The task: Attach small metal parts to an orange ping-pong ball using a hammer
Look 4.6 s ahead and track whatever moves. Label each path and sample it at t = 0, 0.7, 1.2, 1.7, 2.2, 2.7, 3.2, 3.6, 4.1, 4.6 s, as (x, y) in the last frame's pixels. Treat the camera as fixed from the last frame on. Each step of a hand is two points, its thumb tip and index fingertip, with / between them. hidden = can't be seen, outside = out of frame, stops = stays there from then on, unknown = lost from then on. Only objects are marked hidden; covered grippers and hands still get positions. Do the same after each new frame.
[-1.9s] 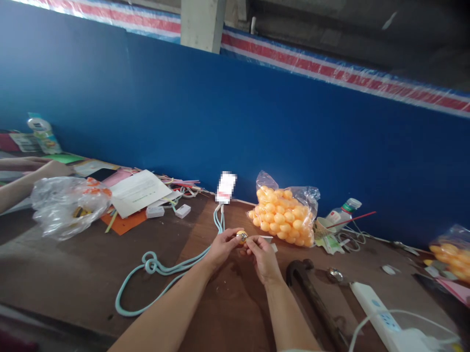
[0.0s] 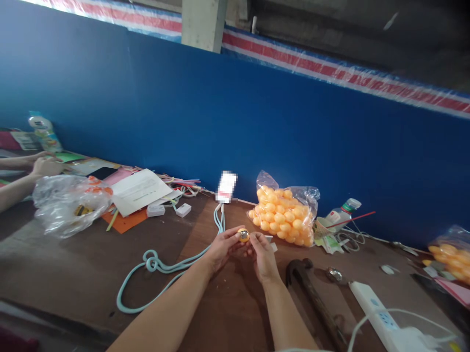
claw hammer: (312, 295) (312, 295) (312, 295) (312, 295) (308, 289) (259, 265) (262, 267) (257, 268) (256, 266) (260, 268)
left hand: (241, 235)/(244, 228) (243, 237)/(246, 230) (243, 236)/(246, 230) (233, 229)/(237, 229) (236, 230)/(238, 228) (242, 236)/(241, 231) stops
right hand: (253, 235)/(252, 238) (247, 238)/(246, 236) (246, 237)/(245, 235) (307, 282)/(310, 273) (308, 294)/(308, 298) (265, 271)/(262, 281) (267, 277)/(264, 285) (262, 277)/(258, 280) stops

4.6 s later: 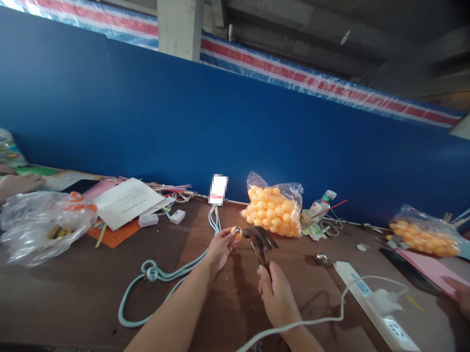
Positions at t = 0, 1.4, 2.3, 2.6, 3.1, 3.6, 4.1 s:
claw hammer: (262, 255) (259, 256) (307, 276) stops
right hand: (262, 268)/(259, 273) (260, 269)/(257, 272) (314, 286)/(315, 279) (310, 277)/(308, 268) (261, 241)/(259, 245) (261, 241)/(259, 244) (262, 237)/(261, 240)

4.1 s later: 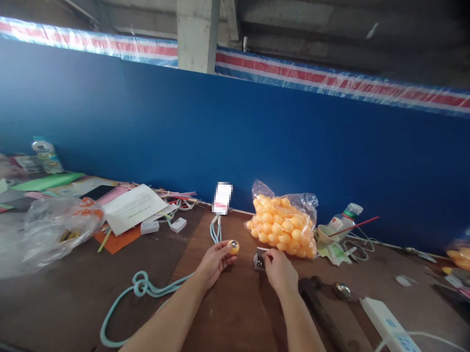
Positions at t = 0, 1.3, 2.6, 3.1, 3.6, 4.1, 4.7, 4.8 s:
right hand: (266, 255)/(265, 259) (252, 256)/(249, 248) (246, 253)/(247, 248) (242, 254)/(243, 255) stops

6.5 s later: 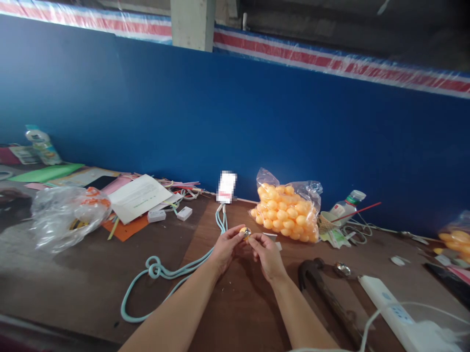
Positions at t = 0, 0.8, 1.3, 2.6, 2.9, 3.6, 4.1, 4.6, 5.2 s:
right hand: (251, 238)/(251, 240) (252, 238)/(251, 240) (251, 238)/(251, 240) (250, 238)/(252, 241) (251, 237)/(252, 241) (251, 234)/(247, 234) (254, 234)/(247, 236) (251, 235)/(247, 235) (287, 237)/(286, 232)

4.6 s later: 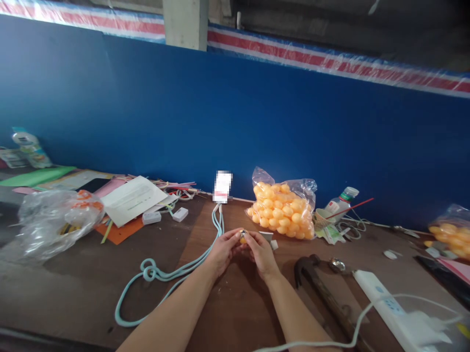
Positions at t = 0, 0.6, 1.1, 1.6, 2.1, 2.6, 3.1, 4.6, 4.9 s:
claw hammer: (321, 287) (321, 287) (321, 288) (286, 274) (262, 267) (263, 265) (256, 271) (324, 292) (323, 291)
right hand: (247, 234)/(243, 234) (282, 235)/(281, 230) (332, 306)/(335, 306) (292, 293)/(280, 294) (268, 289)/(267, 298) (269, 287)/(268, 295) (265, 286)/(267, 298) (333, 305)/(337, 302) (331, 303)/(336, 303)

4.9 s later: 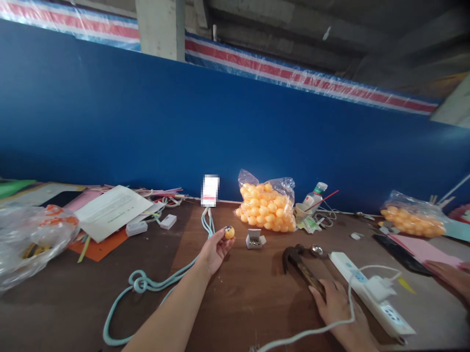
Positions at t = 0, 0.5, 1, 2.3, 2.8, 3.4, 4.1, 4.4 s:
right hand: (314, 285)/(318, 284) (294, 271)/(292, 264) (264, 240)/(261, 240) (257, 233)/(256, 237) (250, 228)/(251, 234) (249, 228)/(249, 234) (242, 234)/(241, 235) (239, 235)/(238, 236)

